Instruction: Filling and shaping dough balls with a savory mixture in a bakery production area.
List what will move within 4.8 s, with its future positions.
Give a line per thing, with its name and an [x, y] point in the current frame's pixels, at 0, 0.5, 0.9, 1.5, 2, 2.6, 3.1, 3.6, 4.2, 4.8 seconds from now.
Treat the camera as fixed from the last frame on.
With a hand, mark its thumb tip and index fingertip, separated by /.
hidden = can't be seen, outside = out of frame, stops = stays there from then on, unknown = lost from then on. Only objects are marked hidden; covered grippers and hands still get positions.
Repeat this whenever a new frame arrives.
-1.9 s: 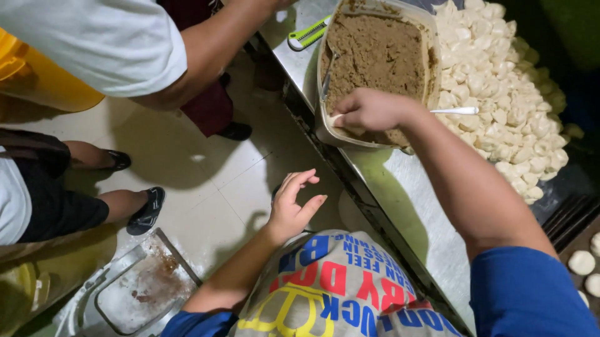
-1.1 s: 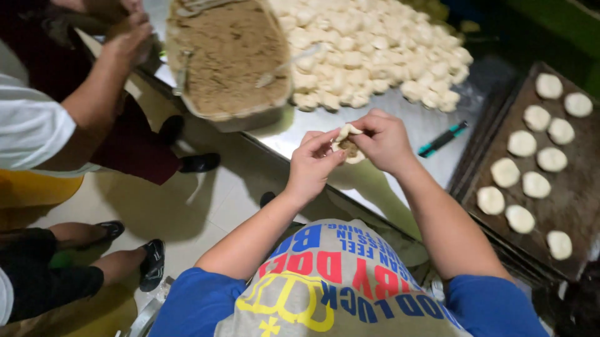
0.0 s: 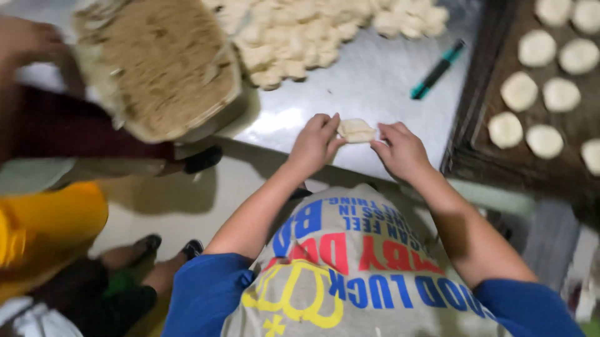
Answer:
filled dough ball: [356, 131] [356, 125] [360, 135] outside outside outside stops
filled dough ball: hidden hidden hidden hidden hidden [474, 117] [391, 121] [281, 133] [209, 186] [187, 113]
left hand: [346, 138]/[337, 117] [348, 145]/[352, 128] [356, 133]/[350, 128] [461, 94]/[463, 68] [429, 28]/[426, 22] [475, 121]/[461, 107] [378, 104]/[374, 125] [263, 115]/[256, 122] [212, 199]/[186, 164] [192, 198]/[167, 172]
right hand: [372, 143]/[378, 127] [360, 141]/[359, 125] [355, 137]/[363, 129] [575, 133]/outside [599, 134]/outside [479, 128]/[477, 124] [401, 130]/[384, 119] [291, 131]/[287, 120] [225, 163]/[223, 167] [182, 122]/[202, 119]

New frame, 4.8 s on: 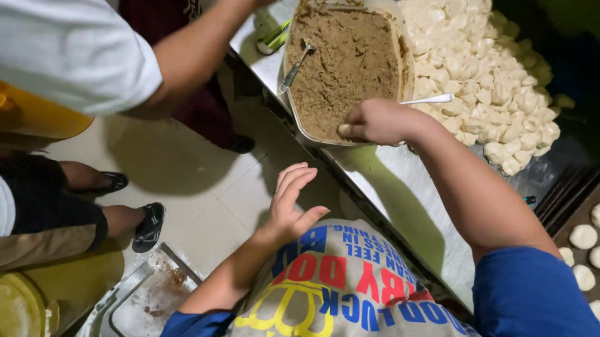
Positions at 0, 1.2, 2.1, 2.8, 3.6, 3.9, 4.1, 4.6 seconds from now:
filled dough ball: [347, 130] [422, 190] [434, 224] [421, 218] [418, 214] [430, 229] outside outside
left hand: [326, 209]/[314, 172] [422, 202]/[423, 179] [442, 235]/[448, 212] [424, 217]/[431, 207] [424, 208]/[435, 194] [432, 209]/[444, 196] [458, 212]/[468, 199] [478, 184]/[498, 169]
right hand: [342, 136]/[351, 141] [437, 194]/[442, 183] [447, 237]/[453, 223] [428, 230]/[436, 222] [424, 217]/[435, 212] [441, 236]/[451, 231] outside outside

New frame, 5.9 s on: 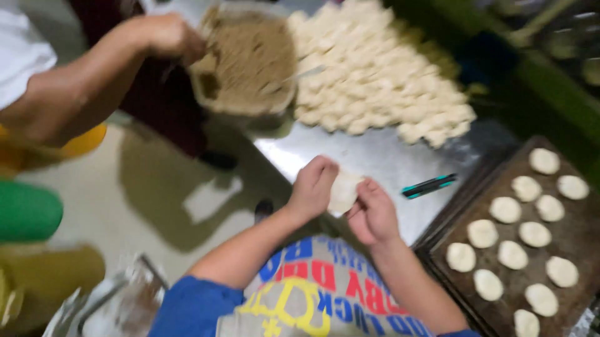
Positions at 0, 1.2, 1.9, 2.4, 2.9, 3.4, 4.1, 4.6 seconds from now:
filled dough ball: [344, 191] [223, 93] [230, 86] [331, 153] [368, 195] [356, 213] [361, 206] [360, 203]
left hand: [333, 163]/[335, 172] [201, 142]/[198, 125] [211, 99]/[214, 79] [321, 151]/[326, 133] [357, 200]/[369, 182] [353, 210]/[352, 208] [359, 202]/[355, 201] [357, 197]/[365, 186]
right hand: [358, 181]/[355, 184] [224, 86]/[222, 96] [236, 72]/[224, 73] [338, 152]/[343, 142] [371, 210]/[375, 183] [365, 209]/[363, 212] [360, 212]/[363, 215] [364, 209]/[375, 198]

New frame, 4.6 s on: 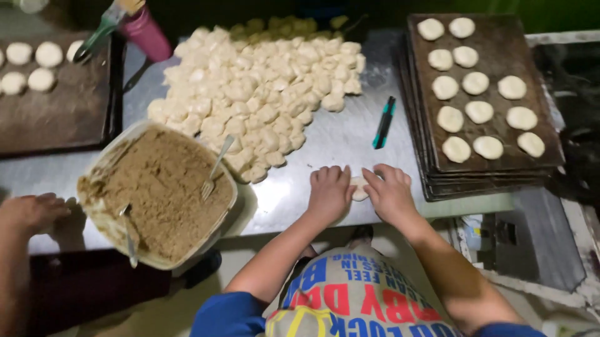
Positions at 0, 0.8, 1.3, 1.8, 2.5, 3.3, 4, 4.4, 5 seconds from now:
filled dough ball: [359, 188] [526, 42] [503, 57] stops
filled dough ball: hidden hidden hidden [437, 102] [324, 215] [179, 227] [225, 209] [319, 185] [369, 194]
left hand: [354, 188]/[348, 173] [397, 146]/[389, 131] [350, 104]/[344, 85] [432, 97]/[435, 91] [335, 243]/[293, 219] [234, 310]/[196, 298] [209, 220]/[206, 196] [312, 194]/[305, 186] [364, 205]/[356, 187]
right hand: [365, 188]/[363, 171] [518, 54]/[529, 41] [506, 66]/[501, 38] [443, 113]/[440, 86] [328, 201]/[327, 195] [181, 233]/[185, 228] [240, 208]/[221, 200] [324, 179]/[316, 173] [373, 196]/[357, 175]

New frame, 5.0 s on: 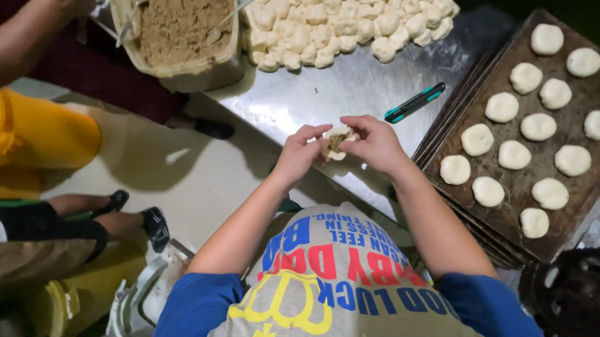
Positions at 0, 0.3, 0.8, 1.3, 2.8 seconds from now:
filled dough ball: [337, 142] [333, 136] [312, 130] [328, 142] [326, 148]
left hand: [323, 143]/[331, 127] [330, 135]/[326, 126] [313, 136]/[318, 121] [324, 151]/[322, 130] [320, 148]/[320, 145]
right hand: [341, 148]/[343, 121] [345, 139]/[342, 125] [319, 131]/[322, 124] [336, 152]/[344, 135] [324, 147]/[329, 142]

